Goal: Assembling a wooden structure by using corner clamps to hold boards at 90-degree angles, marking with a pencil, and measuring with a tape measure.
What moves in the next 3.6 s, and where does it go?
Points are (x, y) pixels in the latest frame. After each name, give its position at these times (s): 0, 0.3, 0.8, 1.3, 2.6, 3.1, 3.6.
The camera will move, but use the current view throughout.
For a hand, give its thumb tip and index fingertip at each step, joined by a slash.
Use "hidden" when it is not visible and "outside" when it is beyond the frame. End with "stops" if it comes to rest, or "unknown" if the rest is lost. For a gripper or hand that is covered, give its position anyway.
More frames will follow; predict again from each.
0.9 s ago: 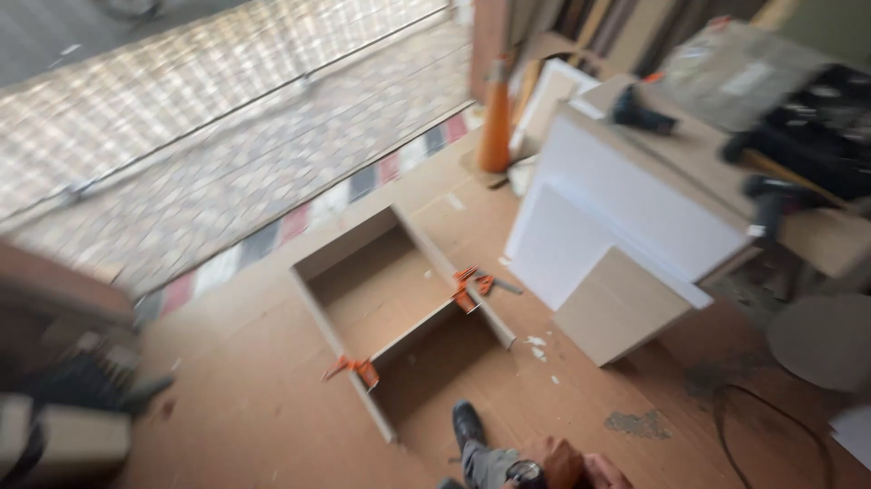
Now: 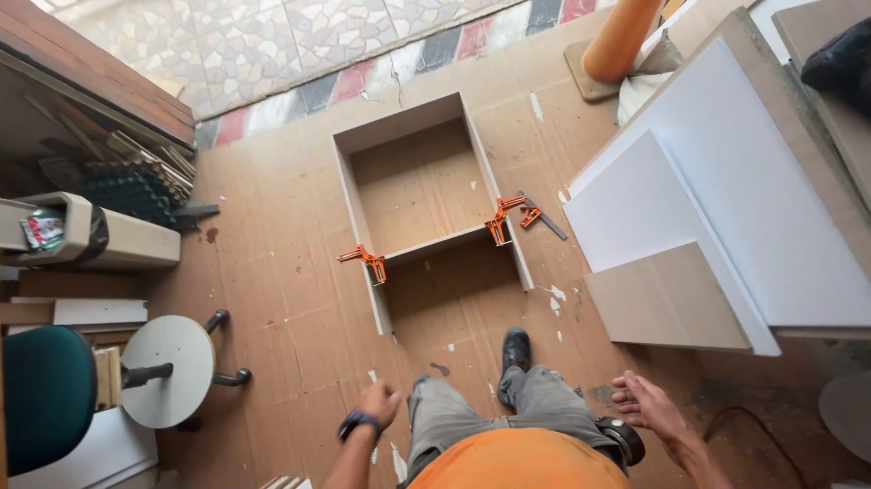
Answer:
light wooden frame with orange corner clamps: (425, 211) (425, 211) (425, 211) (422, 210) (424, 235) (407, 217) (392, 192)
left hand: (397, 392)/(394, 401) (408, 432)/(403, 439) (439, 249)/(443, 258) (507, 201)/(505, 203) (475, 202)/(464, 198) (397, 210)/(387, 204) (356, 221)/(351, 216)
right hand: (628, 371)/(613, 387) (614, 298)/(607, 312) (592, 247)/(594, 259) (571, 245)/(582, 237) (577, 281)/(585, 266) unknown

